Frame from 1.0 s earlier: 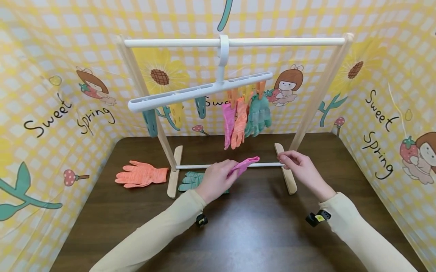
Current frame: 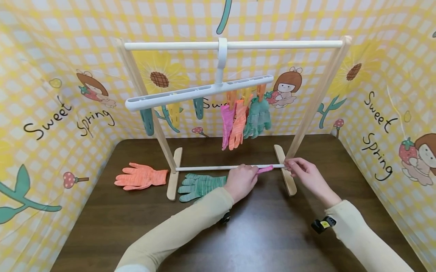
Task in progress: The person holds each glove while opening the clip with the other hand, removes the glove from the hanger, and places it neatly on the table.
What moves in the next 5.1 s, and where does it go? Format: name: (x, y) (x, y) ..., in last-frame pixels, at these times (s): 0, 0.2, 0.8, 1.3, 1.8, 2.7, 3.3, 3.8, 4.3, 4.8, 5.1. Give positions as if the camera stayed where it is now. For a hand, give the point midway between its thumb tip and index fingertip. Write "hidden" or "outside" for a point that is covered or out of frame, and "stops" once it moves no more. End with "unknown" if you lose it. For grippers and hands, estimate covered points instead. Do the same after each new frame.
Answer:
pink knit glove: (263, 170) (267, 178) (267, 186) (265, 184) (265, 186) (258, 187) stops
left hand: (249, 173) (253, 180) (256, 193) (255, 194) (253, 189) (234, 170) (217, 154) (217, 134) (223, 117) stops
right hand: (279, 162) (279, 164) (279, 168) (279, 170) (278, 172) (274, 158) (270, 144) (261, 134) (253, 126) (238, 112) (231, 105)

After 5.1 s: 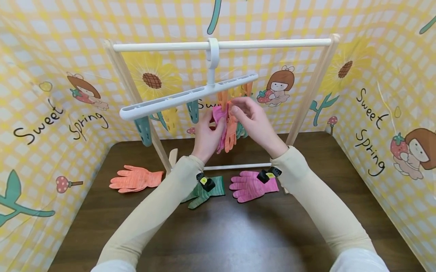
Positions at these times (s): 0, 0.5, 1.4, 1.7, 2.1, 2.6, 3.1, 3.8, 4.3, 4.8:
pink knit glove: (220, 123) (220, 128) (222, 138) (223, 138) (223, 138) (224, 138) (225, 139) (223, 148) (219, 152) (218, 153)
left hand: (217, 114) (216, 119) (212, 123) (213, 124) (213, 125) (214, 126) (215, 128) (213, 139) (209, 142) (208, 143)
right hand: (224, 105) (222, 102) (219, 101) (216, 99) (214, 100) (217, 101) (217, 100) (216, 100) (218, 99) (223, 100)

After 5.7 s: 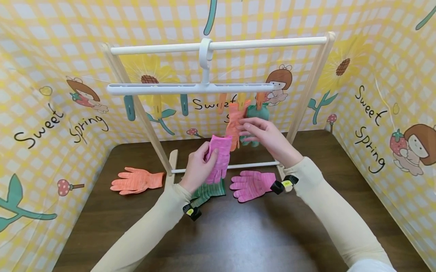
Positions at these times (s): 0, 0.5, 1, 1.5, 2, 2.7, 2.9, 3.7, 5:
pink knit glove: (219, 158) (233, 164) (246, 178) (266, 198) (268, 213) (273, 216) (272, 211) (270, 209) (261, 212)
left hand: (210, 150) (222, 166) (237, 181) (254, 200) (259, 216) (261, 222) (261, 220) (262, 213) (224, 160)
right hand: (234, 123) (251, 137) (259, 149) (264, 154) (267, 156) (268, 158) (267, 159) (265, 159) (252, 133)

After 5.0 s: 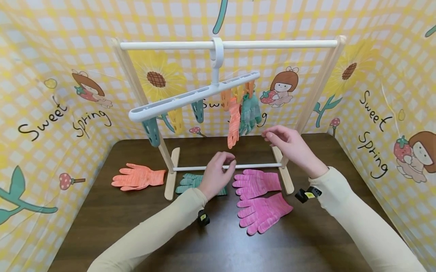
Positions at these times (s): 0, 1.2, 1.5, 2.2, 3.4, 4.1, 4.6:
orange knit glove: (234, 122) (235, 124) (235, 125) (234, 130) (236, 133) stops
left hand: (228, 160) (228, 109) (229, 105) (227, 106) (227, 112) (229, 115) (228, 117)
right hand: (257, 134) (242, 99) (238, 94) (234, 96) stops

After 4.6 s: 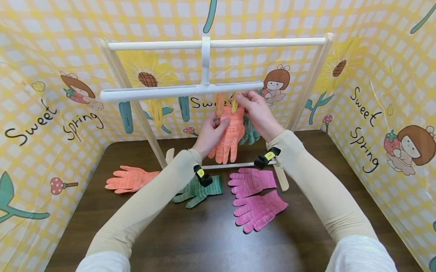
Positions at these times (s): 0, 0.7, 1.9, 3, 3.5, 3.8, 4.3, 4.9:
orange knit glove: (230, 134) (226, 141) (212, 157) (194, 161) (184, 164) (176, 167) (161, 170) (138, 171)
left hand: (221, 116) (219, 125) (206, 145) (186, 149) (176, 152) (168, 155) (150, 161) (128, 163)
right hand: (229, 97) (230, 97) (232, 96) (231, 108) (237, 110) (240, 116) (246, 126) (253, 139)

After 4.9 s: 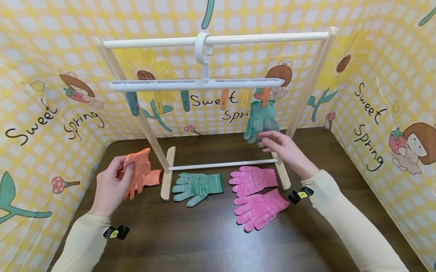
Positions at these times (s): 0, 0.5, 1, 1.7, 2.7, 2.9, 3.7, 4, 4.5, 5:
orange knit glove: (137, 171) (122, 175) (117, 183) (123, 209) (121, 209) stops
left hand: (128, 162) (114, 172) (117, 184) (145, 205) (148, 198) (156, 193) (204, 159) (215, 144) (228, 124) (238, 117)

